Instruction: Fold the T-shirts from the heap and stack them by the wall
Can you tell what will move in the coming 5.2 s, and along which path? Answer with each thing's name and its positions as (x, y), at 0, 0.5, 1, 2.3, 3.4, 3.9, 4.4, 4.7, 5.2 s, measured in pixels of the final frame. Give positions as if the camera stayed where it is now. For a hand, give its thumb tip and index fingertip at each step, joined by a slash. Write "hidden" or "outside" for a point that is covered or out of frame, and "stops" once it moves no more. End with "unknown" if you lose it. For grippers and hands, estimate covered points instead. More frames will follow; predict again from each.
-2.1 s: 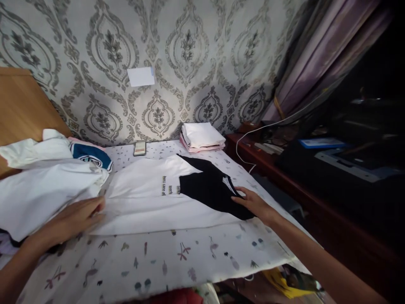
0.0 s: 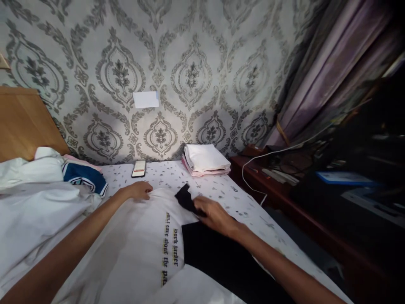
white T-shirt with black sleeves: (176, 252) (169, 259) (168, 249) (169, 228) (166, 228) (161, 217) (167, 226) (172, 226) (175, 223)
left hand: (146, 198)/(149, 196) (126, 208)/(132, 208) (114, 190)/(119, 190) (117, 179)/(117, 183) (123, 183)/(123, 179) (206, 215)/(204, 206) (222, 203)/(218, 209) (212, 185)/(217, 184) (215, 183)/(215, 181)
right hand: (202, 216)/(197, 216) (207, 232)/(198, 226) (216, 210)/(217, 209) (201, 157)/(200, 154) (209, 185)/(210, 181) (212, 184)/(211, 182) (221, 178)/(218, 177) (238, 222)/(242, 222) (254, 226)/(253, 222)

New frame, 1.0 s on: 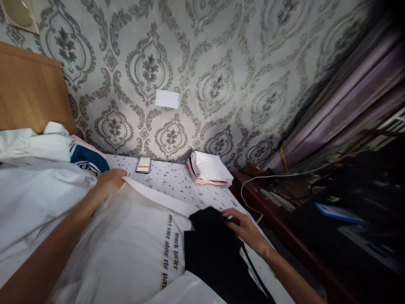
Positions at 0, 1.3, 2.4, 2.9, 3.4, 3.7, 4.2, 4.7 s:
white T-shirt with black sleeves: (170, 252) (168, 230) (165, 229) (162, 218) (169, 228) (172, 228) (177, 226) (190, 227)
left hand: (121, 181)/(124, 181) (124, 170)/(122, 174) (130, 175)/(129, 172) (209, 224)/(207, 215) (229, 216)/(222, 221) (215, 195)/(219, 195) (220, 194)/(219, 192) (278, 302)/(275, 302)
right hand: (222, 222)/(222, 220) (210, 166)/(209, 162) (213, 194)/(213, 191) (215, 194)/(213, 192) (225, 190)/(222, 189) (237, 236)/(241, 237) (252, 243)/(251, 238) (279, 243)/(267, 243)

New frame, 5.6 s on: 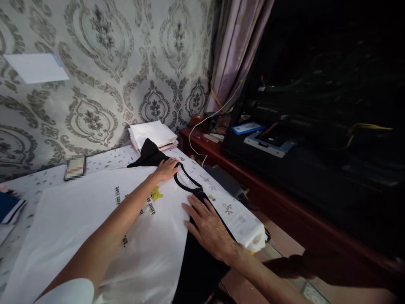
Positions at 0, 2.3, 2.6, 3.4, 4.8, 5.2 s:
white T-shirt with black sleeves: (130, 232) (109, 241) (104, 250) (123, 232) (133, 221) (131, 221)
right hand: (187, 219)/(183, 205) (152, 303)/outside outside (229, 254)/(240, 240) (149, 141)/(145, 138) (144, 180)/(141, 174)

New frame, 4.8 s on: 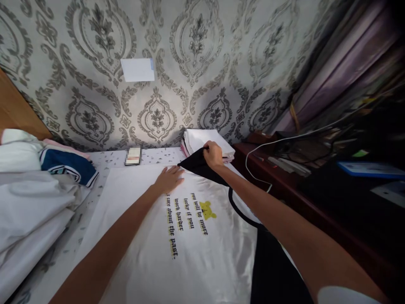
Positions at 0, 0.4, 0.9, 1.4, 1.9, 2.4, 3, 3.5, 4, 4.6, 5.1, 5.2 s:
white T-shirt with black sleeves: (174, 228) (174, 228) (174, 237) (172, 230) (172, 238) (169, 259) (175, 265) (180, 271) (171, 251) (175, 259) stops
left hand: (182, 178)/(184, 171) (162, 188)/(162, 178) (143, 215)/(148, 199) (120, 168)/(122, 165) (106, 175)/(107, 178) (99, 218)/(106, 215) (204, 225)/(215, 228) (211, 241)/(214, 242) (174, 211)/(177, 201) (128, 220)/(134, 204) (78, 232)/(90, 231) (83, 232)/(94, 232)
right hand: (207, 149)/(202, 146) (193, 190)/(189, 181) (209, 182)/(213, 187) (220, 171)/(216, 170) (237, 162)/(241, 165) (255, 213)/(255, 214) (250, 228)/(241, 214) (262, 234)/(245, 228) (234, 178)/(233, 178) (214, 185)/(212, 177) (212, 191)/(209, 182) (210, 190)/(208, 183)

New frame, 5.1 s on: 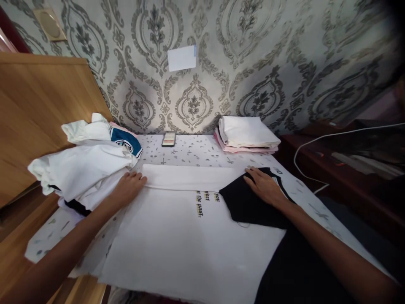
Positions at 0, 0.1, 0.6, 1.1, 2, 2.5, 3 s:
white T-shirt with black sleeves: (200, 221) (199, 221) (200, 222) (195, 223) (190, 219) (195, 218) (192, 229)
left hand: (135, 183)/(140, 185) (138, 183)/(143, 186) (164, 172)/(161, 163) (154, 170)/(151, 162) (153, 168)/(150, 162) (160, 215)/(170, 209) (150, 286)/(167, 268)
right hand: (245, 177)/(243, 170) (243, 176)/(241, 170) (223, 179)/(221, 169) (251, 176)/(250, 167) (389, 303)/(376, 284) outside outside

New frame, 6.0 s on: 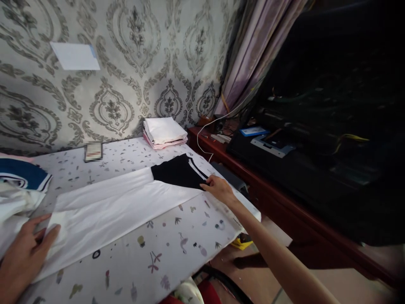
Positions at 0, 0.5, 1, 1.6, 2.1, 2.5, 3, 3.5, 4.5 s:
white T-shirt with black sleeves: (139, 198) (140, 197) (144, 198) (144, 194) (144, 194) (144, 195) (146, 195) (147, 195) (148, 191)
right hand: (202, 184)/(207, 185) (205, 179)/(214, 183) (206, 183)/(208, 182) (206, 184)/(208, 181) (208, 181)/(209, 180) (161, 176)/(159, 170) (156, 176)/(155, 168) (147, 176)/(147, 167) (81, 231)/(75, 230)

